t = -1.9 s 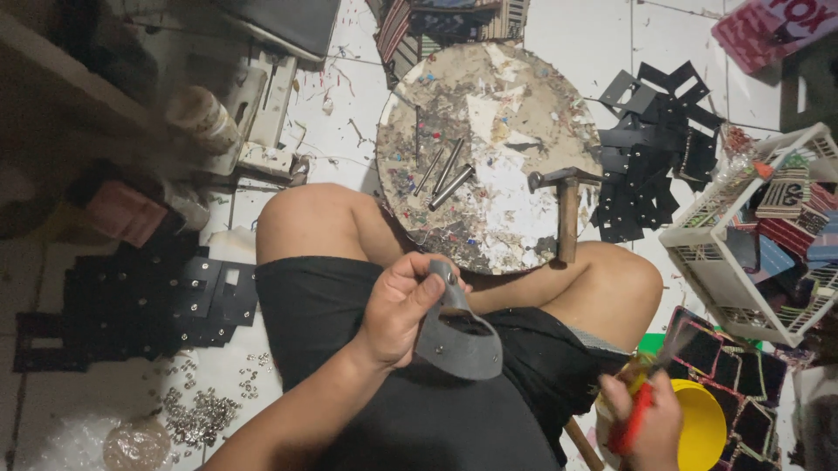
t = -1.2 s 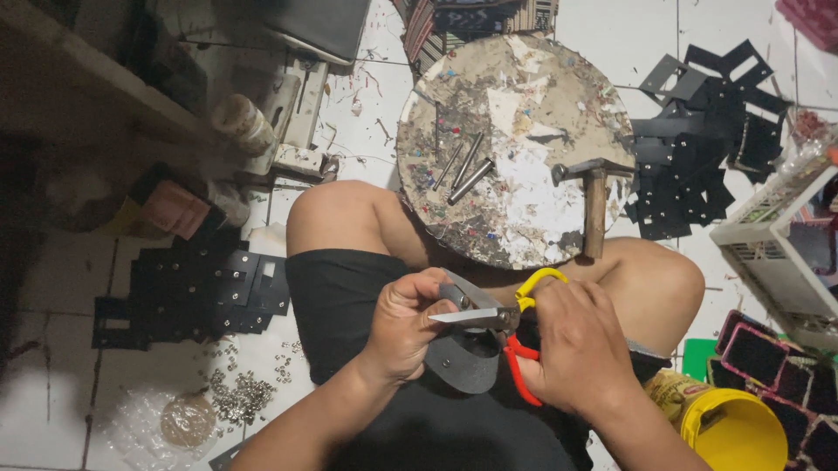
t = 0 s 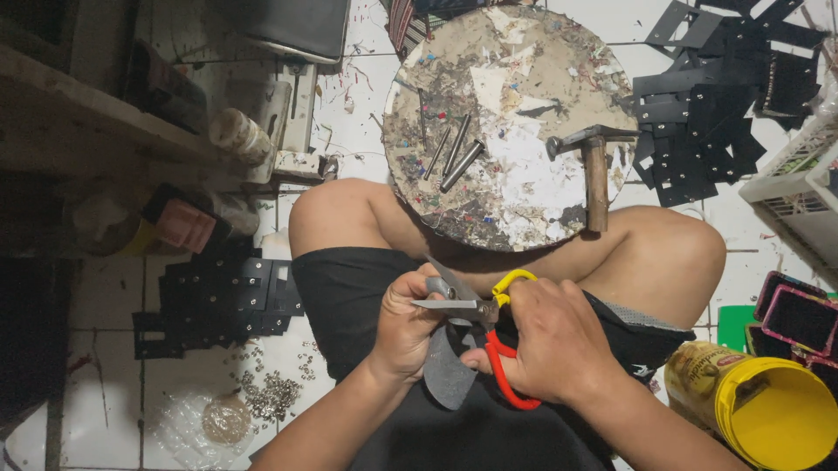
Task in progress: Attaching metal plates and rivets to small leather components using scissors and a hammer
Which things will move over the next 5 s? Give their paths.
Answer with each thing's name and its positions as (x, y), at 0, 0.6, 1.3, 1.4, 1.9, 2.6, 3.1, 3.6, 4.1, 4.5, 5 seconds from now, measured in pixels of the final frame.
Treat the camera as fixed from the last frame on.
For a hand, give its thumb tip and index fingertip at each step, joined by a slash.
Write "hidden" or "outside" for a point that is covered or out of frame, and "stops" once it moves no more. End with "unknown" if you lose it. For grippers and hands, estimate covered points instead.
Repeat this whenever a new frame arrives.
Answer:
dark slotted leather piece: (449, 360) (451, 362) (456, 352) (457, 353) (458, 353) (454, 357) (455, 358) (455, 357) (456, 354) (455, 356) (478, 328)
red and yellow handled scissors: (490, 315) (488, 316) (487, 309) (488, 309) (490, 308) (486, 312) (487, 311) (485, 309) (487, 310) (490, 311) (602, 257)
left hand: (443, 300)/(437, 303) (442, 299)/(438, 290) (449, 292)/(447, 281) (450, 292)/(446, 281) (454, 296)/(449, 285) (455, 301)/(449, 287) (461, 302)/(457, 292) (465, 294)/(456, 294) (472, 296)/(460, 297) (466, 297)/(459, 295) (454, 283)/(464, 273)
right hand: (463, 366)/(515, 314) (459, 363)/(523, 327) (461, 348)/(514, 318) (460, 346)/(514, 321) (462, 345)/(505, 305) (459, 348)/(503, 317) (460, 349)/(505, 321) (469, 347)/(494, 306) (469, 340)/(502, 320) (467, 343)/(499, 317) (542, 284)/(545, 250)

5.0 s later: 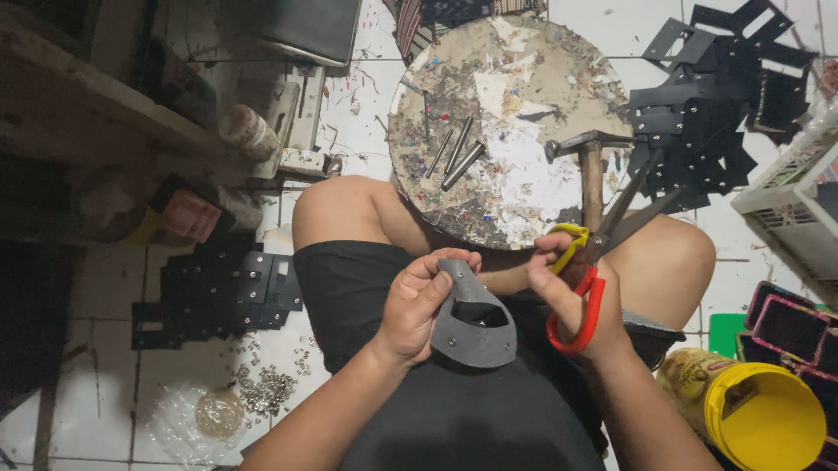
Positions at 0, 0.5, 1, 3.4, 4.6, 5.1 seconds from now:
dark slotted leather piece: (473, 323) (459, 306) (446, 298) (386, 277) stops
red and yellow handled scissors: (593, 251) (524, 254) (534, 243) hidden hidden hidden
left hand: (450, 271)/(460, 263) (439, 273)/(459, 274) (435, 268)/(435, 245) (233, 394)/(234, 384) (259, 410)/(255, 404) (252, 409)/(250, 400)
right hand: (535, 276)/(539, 244) (476, 287)/(482, 247) (477, 278)/(485, 246) unknown

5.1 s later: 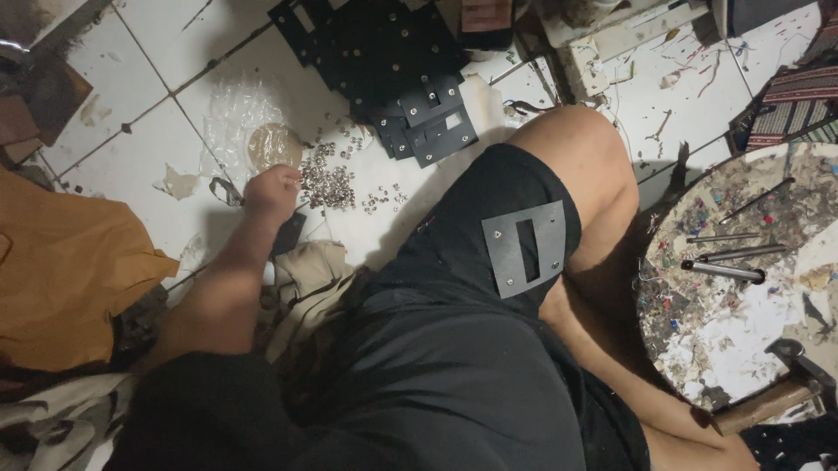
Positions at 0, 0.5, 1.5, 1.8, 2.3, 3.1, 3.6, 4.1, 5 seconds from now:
dark slotted leather piece: (525, 249) (525, 249) (554, 301) (595, 366) (611, 376) (636, 361) (727, 263) (731, 296) (735, 294)
small silver rivet post: hidden (459, 208) (644, 373) (677, 408) (667, 397) hidden hidden hidden hidden
left hand: (295, 185)/(299, 177) (446, 213)/(448, 199) (592, 307)/(602, 291) (654, 388)/(660, 383) (672, 424)/(689, 401) (688, 387)/(717, 381) (751, 344)/(750, 345) (722, 322)/(755, 315) (710, 267)/(783, 252)

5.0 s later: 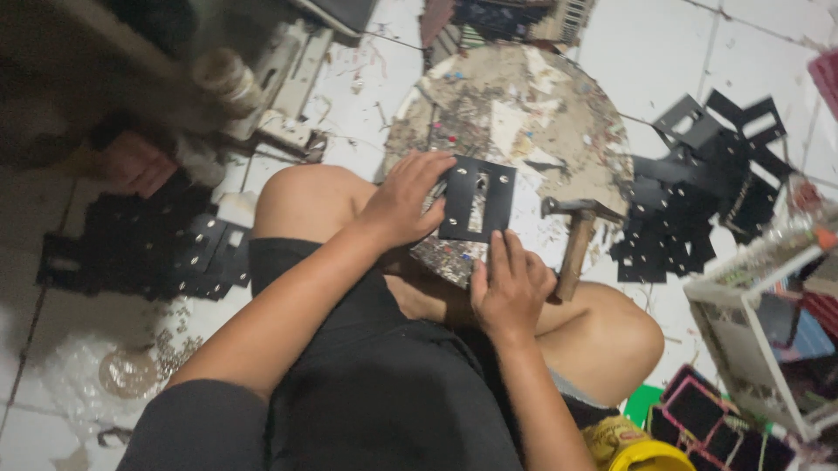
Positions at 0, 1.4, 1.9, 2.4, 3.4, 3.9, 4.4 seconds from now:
small silver rivet cap: hidden hidden hidden (269, 286) hidden hidden (491, 231)
left hand: (438, 201)/(454, 160) (196, 343)/(187, 336) (203, 335)/(201, 340) (269, 293)/(269, 292) (435, 213)/(438, 186) (434, 174)/(436, 165) (483, 251)/(490, 233)
right hand: (479, 262)/(495, 235) (482, 263)/(495, 240) (484, 258)/(497, 238) (461, 304)/(464, 285) (494, 242)/(496, 235) (511, 237)/(513, 227) (504, 237)/(505, 230)

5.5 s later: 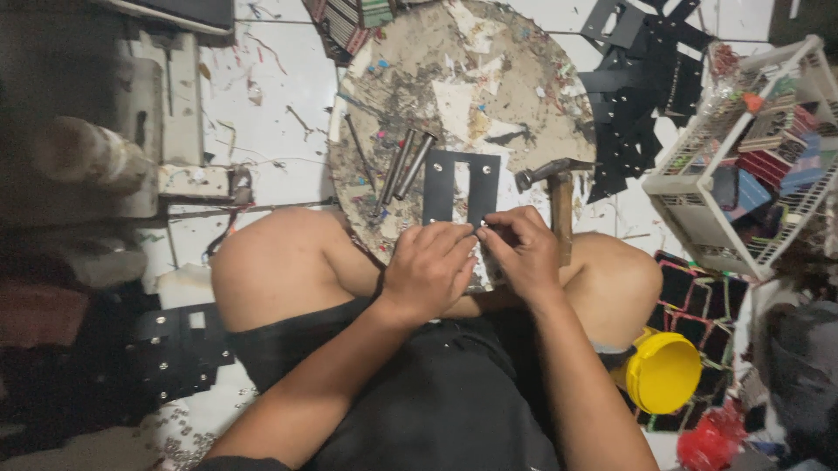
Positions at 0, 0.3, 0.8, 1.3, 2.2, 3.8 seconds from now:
thick metal rivet setter: (414, 166) (414, 166) (424, 161) (444, 194) (480, 220) (487, 224)
left hand: (475, 259)/(477, 240) (472, 261)/(477, 236) (420, 185)/(411, 168) (453, 210)/(444, 190) (489, 231)/(490, 213) (483, 231)/(492, 216)
right hand: (481, 231)/(488, 217) (479, 235)/(488, 218) (486, 235)/(492, 221) (486, 238)/(493, 220) (488, 236)/(493, 223) (549, 220)/(569, 204)

